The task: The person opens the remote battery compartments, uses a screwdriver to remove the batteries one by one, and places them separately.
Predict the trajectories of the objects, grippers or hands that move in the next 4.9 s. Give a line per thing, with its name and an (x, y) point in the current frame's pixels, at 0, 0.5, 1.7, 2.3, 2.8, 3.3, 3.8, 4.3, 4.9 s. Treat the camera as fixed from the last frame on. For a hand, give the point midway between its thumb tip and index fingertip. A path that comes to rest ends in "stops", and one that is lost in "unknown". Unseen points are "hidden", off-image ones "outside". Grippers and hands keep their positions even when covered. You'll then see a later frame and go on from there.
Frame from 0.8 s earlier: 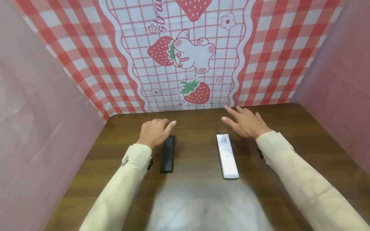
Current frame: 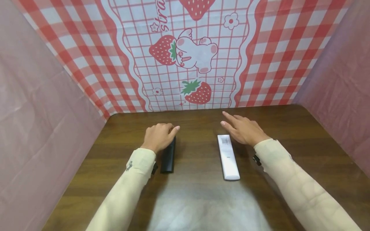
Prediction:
left hand: (180, 128) (180, 131) (195, 142) (208, 152) (217, 155) (220, 155) (222, 154) (223, 150) (224, 146)
right hand: (226, 118) (224, 122) (228, 135) (230, 140) (230, 142) (230, 146) (229, 152) (230, 153) (230, 156)

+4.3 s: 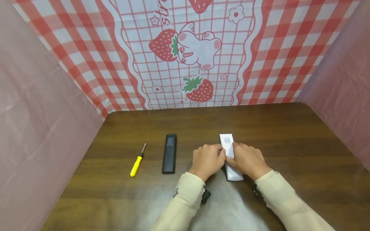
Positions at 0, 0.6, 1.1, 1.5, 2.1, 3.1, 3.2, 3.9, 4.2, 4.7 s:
white remote control: (231, 157) (231, 157) (234, 156) (232, 153) (229, 151) (223, 152) stops
white battery cover: (232, 170) (233, 171) (236, 169) (234, 166) (232, 165) (228, 163) stops
left hand: (226, 150) (227, 146) (225, 141) stops
right hand: (233, 154) (234, 156) (235, 153) (233, 149) (232, 148) (229, 146) stops

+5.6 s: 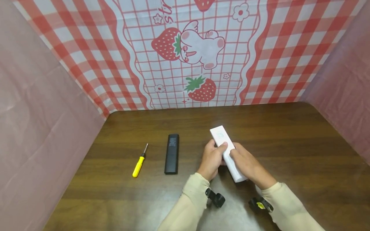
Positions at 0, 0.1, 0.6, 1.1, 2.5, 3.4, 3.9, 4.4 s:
right hand: (232, 148) (233, 148) (234, 148) (233, 148) (234, 154) (234, 156) (232, 151) (232, 149)

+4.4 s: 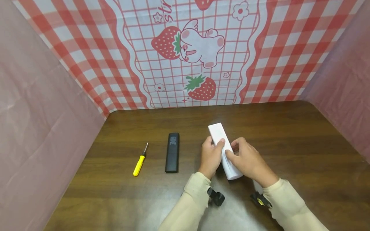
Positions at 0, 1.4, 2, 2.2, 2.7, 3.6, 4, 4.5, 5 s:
white battery cover: (231, 164) (230, 159) (231, 158) (231, 158) (235, 155) (249, 154) (254, 157) (262, 159) (271, 162)
right hand: (233, 148) (228, 155) (229, 152) (230, 150) (234, 147) (248, 145) (253, 147) (261, 150) (270, 152)

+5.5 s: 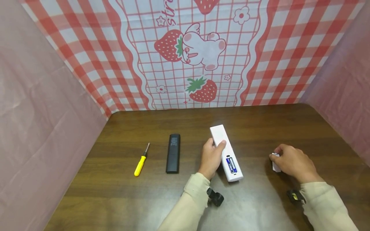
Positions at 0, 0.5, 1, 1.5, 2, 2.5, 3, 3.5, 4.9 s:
white remote control: (226, 153) (226, 152) (225, 153) (226, 153) (223, 152) (220, 150) (217, 150) (218, 150) (221, 151)
left hand: (228, 141) (227, 141) (227, 141) (227, 141) (226, 139) (217, 135) (214, 133) (217, 134) (218, 133)
right hand: (275, 155) (276, 155) (276, 151) (271, 147) (258, 148) (237, 146) (227, 146) (226, 143) (220, 140)

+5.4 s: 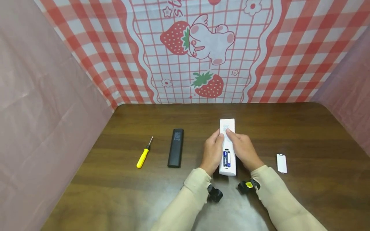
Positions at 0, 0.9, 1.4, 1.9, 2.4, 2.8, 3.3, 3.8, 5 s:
left hand: (225, 130) (213, 138) (213, 150) (202, 151) (188, 146) (175, 146) (159, 146) (151, 152) (149, 152)

